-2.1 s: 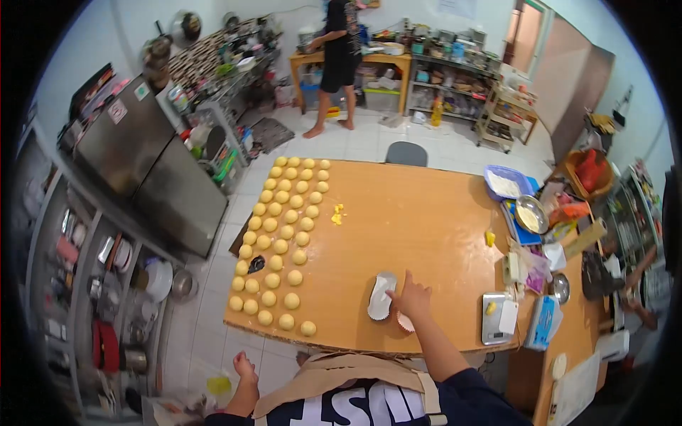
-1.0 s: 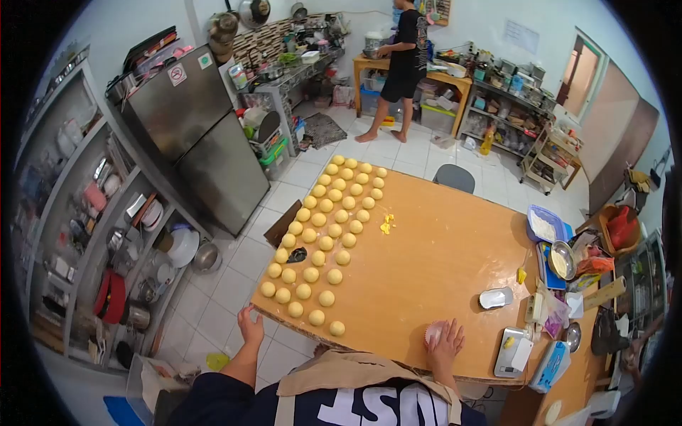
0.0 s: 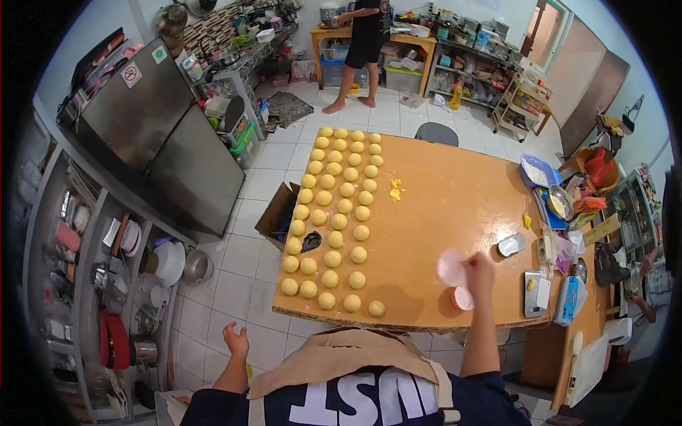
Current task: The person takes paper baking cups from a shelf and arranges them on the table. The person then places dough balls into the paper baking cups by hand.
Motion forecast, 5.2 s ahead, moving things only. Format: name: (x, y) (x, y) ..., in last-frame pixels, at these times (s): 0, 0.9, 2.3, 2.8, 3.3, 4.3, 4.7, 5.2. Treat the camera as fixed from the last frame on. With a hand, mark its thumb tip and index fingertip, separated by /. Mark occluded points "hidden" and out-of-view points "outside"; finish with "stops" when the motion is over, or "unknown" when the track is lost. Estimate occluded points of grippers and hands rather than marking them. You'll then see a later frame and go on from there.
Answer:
round white paper baking cup: (452, 268) (406, 271) (410, 276) (417, 263) (419, 256) stops
yellow dough ball: (376, 308) (376, 308) (376, 308) (376, 308) (374, 306) (414, 257) stops
left hand: (243, 329)/(234, 324) (241, 334)/(232, 329) (256, 336)/(248, 329) (252, 333)/(245, 327) (256, 342)/(248, 336) (250, 343)/(243, 336) (249, 349)/(241, 344) (247, 342)/(240, 336)
right hand: (466, 263)/(470, 265) (401, 283)/(415, 263) (414, 281)/(419, 266) (429, 249)/(426, 249) (373, 315)/(368, 302) (419, 263)/(414, 250) (419, 259)/(418, 249) (413, 246)/(411, 252)

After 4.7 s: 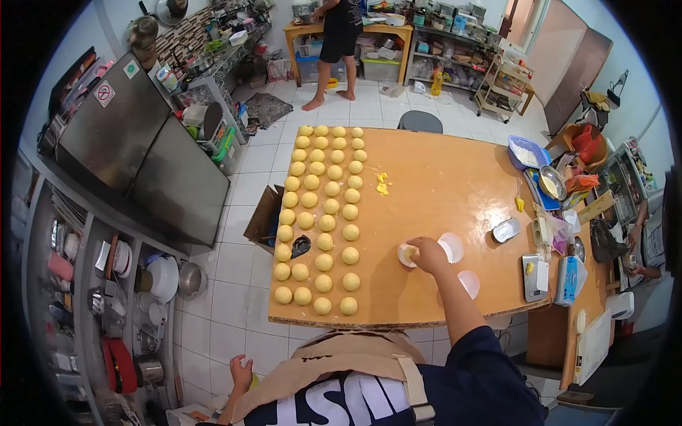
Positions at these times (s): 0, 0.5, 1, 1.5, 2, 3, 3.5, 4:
yellow dough ball: (348, 306) (348, 306) (348, 306) (348, 306) (348, 306) (425, 256) (445, 250) hidden
left hand: (251, 361)/(243, 356) (248, 354)/(240, 349) (250, 369)/(243, 364) (255, 357)/(248, 352) (253, 359)/(245, 354) (257, 359)/(250, 354) (290, 367)/(280, 363) (318, 385)/(308, 382)
right hand: (413, 254)/(411, 244) (405, 240)/(404, 247) (404, 247)/(406, 248) (411, 260)/(415, 253) (408, 265)/(412, 253) (421, 263)/(426, 249) (446, 256)/(445, 242) (437, 244)/(436, 252)

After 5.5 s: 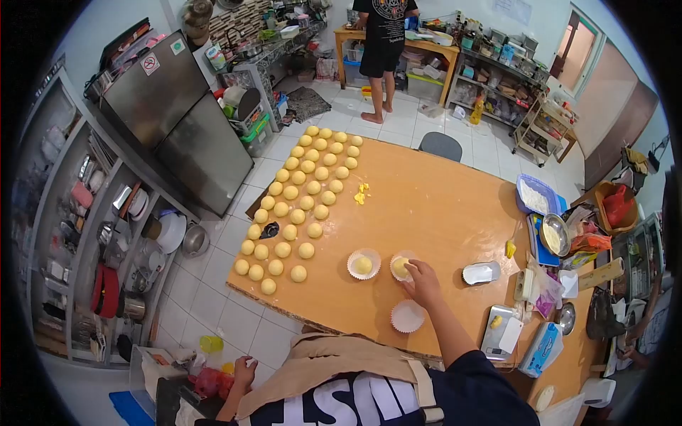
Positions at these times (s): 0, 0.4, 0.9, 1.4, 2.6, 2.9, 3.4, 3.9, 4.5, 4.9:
stack of round pinkish baking cups: (407, 316) (407, 316) (407, 316) (407, 316) (407, 316) (407, 316) (403, 320) (403, 318) (403, 317) (410, 302)
left hand: (257, 362)/(250, 358) (262, 362)/(257, 357) (262, 364)/(256, 359) (263, 368)/(257, 365) (268, 363)/(262, 357) (264, 357)/(260, 353) (265, 340)/(260, 334) (259, 354)/(258, 352) (269, 354)/(264, 350) (265, 361)/(259, 357)
right hand: (401, 282)/(407, 267) (400, 282)/(405, 267) (399, 282)/(404, 268) (401, 279)/(412, 256) (371, 278)/(380, 251) (396, 278)/(409, 253) (396, 331)/(414, 309) (399, 327)/(410, 307) (409, 316)/(410, 309) (428, 300)/(429, 291)

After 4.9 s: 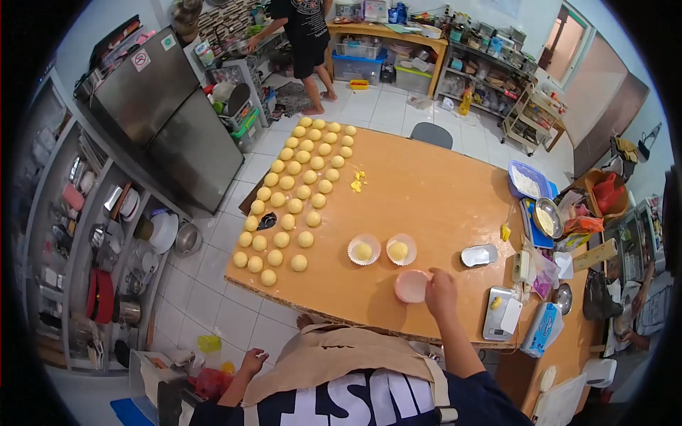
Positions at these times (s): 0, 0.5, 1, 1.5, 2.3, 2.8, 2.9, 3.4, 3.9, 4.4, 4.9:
yellow dough ball: (298, 262) (298, 262) (297, 258) (355, 284) (354, 288) (354, 291) (354, 288) (352, 284) stops
left hand: (268, 356)/(262, 352) (247, 338)/(243, 336) (216, 337)/(213, 335) (214, 296)/(212, 292) (209, 322)/(208, 321) (211, 326)/(209, 325) (211, 326)/(210, 325) (214, 323)/(211, 320) (211, 321)/(209, 318) (221, 322)/(221, 320) (260, 297)/(259, 294)
right hand: (431, 281)/(431, 273) (347, 275)/(351, 259) (294, 267)/(292, 256) (353, 293)/(357, 277) (357, 276)/(352, 283) (352, 274)/(352, 279) (355, 274)/(353, 280) (346, 289)/(357, 276) (343, 293)/(356, 279) (349, 297)/(357, 285) (350, 299)/(354, 287)

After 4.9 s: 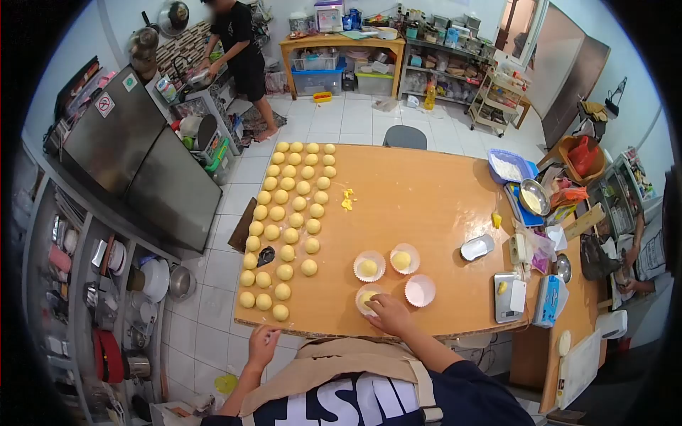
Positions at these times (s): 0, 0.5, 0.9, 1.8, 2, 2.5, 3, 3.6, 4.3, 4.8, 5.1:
stack of round pinkish baking cups: (420, 291) (420, 291) (420, 291) (418, 294) (424, 287) (430, 280) stops
round white paper baking cup: hidden hidden hidden hidden hidden (419, 297) (403, 309) (409, 304) stops
yellow dough ball: (309, 267) (309, 267) (309, 267) (309, 267) (309, 267) (309, 267) (309, 267) (309, 267) (312, 268) (404, 305) (399, 308)
left hand: (279, 334)/(277, 331) (366, 329)/(370, 302) (370, 325)/(372, 295) (373, 322)/(374, 293) (372, 322)/(373, 293) (372, 323)/(374, 296) (372, 321)/(367, 294) (281, 355)/(269, 343) (245, 382)/(239, 376) (228, 328)/(224, 321) (230, 348)/(227, 341)
right hand: (368, 317)/(369, 305) (384, 329)/(380, 308) (393, 311)/(392, 292) (427, 289)/(427, 283) (440, 279)/(441, 274) (438, 281)/(440, 274) (420, 307)/(424, 300) (360, 300)/(351, 284) (311, 274)/(312, 262) (401, 310)/(405, 298) (395, 310)/(400, 297)

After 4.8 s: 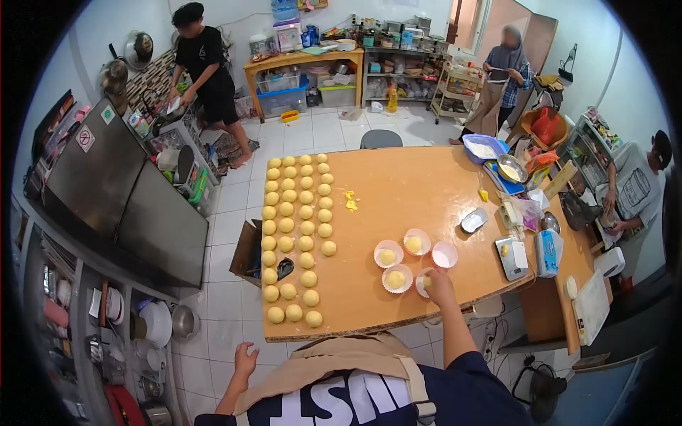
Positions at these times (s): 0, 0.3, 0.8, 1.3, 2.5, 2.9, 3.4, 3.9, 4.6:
left hand: (257, 351)/(251, 345) (263, 372)/(257, 366) (261, 391)/(255, 387) (264, 388)/(260, 384) (325, 374)/(320, 372) (351, 396)/(341, 398) (356, 386)/(345, 389) (357, 377)/(346, 378) (350, 374)/(339, 375)
right hand: (427, 287)/(428, 275) (421, 288)/(423, 275) (423, 274)/(420, 280) (422, 273)/(420, 280) (422, 299)/(421, 286) (432, 300)/(429, 284) stops

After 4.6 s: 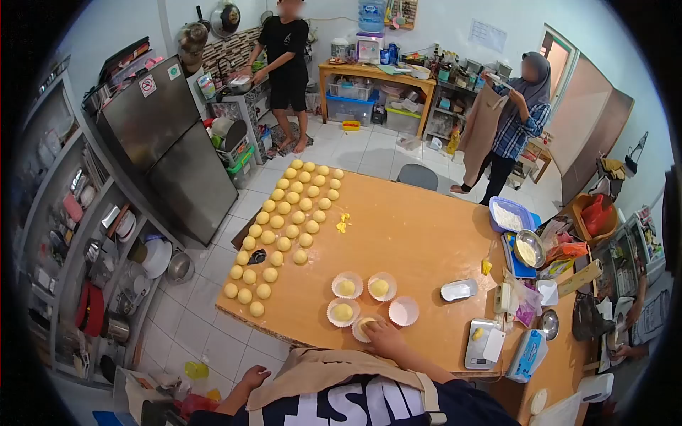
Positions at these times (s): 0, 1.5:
left hand: (271, 373)/(264, 369) (187, 337)/(188, 345)

